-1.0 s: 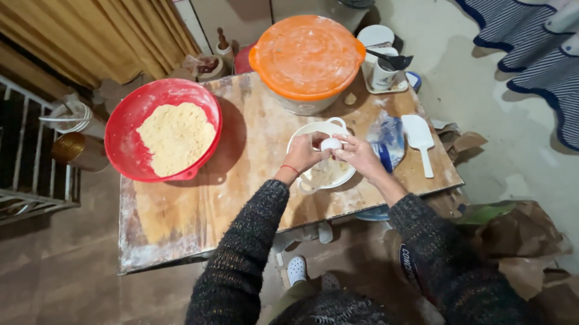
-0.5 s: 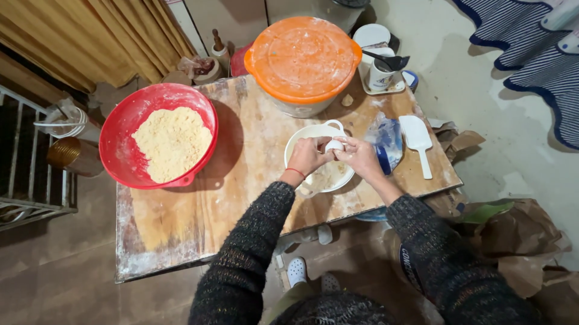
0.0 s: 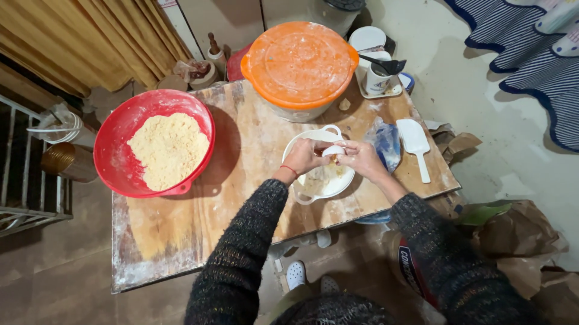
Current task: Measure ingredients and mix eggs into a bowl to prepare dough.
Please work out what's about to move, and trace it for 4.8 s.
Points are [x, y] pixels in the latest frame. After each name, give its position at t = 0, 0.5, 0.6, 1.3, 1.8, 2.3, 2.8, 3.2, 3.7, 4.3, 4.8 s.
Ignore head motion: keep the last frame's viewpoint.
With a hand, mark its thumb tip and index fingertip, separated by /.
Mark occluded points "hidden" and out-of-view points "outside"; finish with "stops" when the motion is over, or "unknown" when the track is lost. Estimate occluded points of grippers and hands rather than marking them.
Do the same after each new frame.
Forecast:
white egg (shell): [333, 152] [335, 156] [337, 156] [349, 150] [406, 151] outside outside hidden hidden hidden hidden
left hand: [329, 159]/[331, 145] [327, 164]/[331, 150] [325, 163]/[327, 150] [316, 150]/[322, 146] [400, 159]/[408, 137] outside outside outside outside [294, 170]/[296, 160] [290, 177]/[272, 146]
right hand: [339, 158]/[336, 144] [347, 164]/[336, 148] [349, 164]/[338, 147] [349, 159]/[347, 141] [400, 165]/[415, 147] outside outside outside outside [336, 160]/[332, 145] [345, 146]/[336, 130]

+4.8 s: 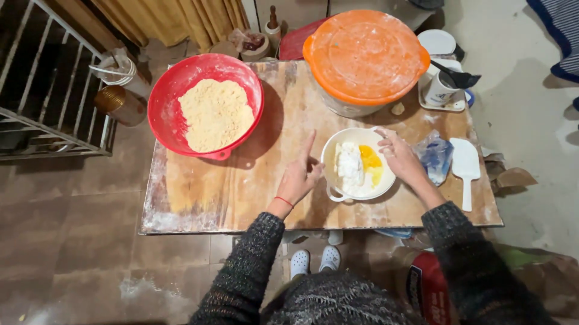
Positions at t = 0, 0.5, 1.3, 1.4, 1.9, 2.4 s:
small grey-blue bottle: hidden hidden [211, 219] [211, 219] [230, 201] [222, 249]
left hand: [320, 167]/[310, 131] [319, 175]/[311, 140] [150, 286]/[109, 290] [152, 285]/[112, 289] [170, 283]/[140, 282] [177, 275]/[170, 267]
right hand: [384, 149]/[378, 131] [362, 165]/[353, 156] [223, 231]/[221, 226] [225, 225]/[225, 221] [224, 206]/[227, 205] [224, 241]/[226, 238]

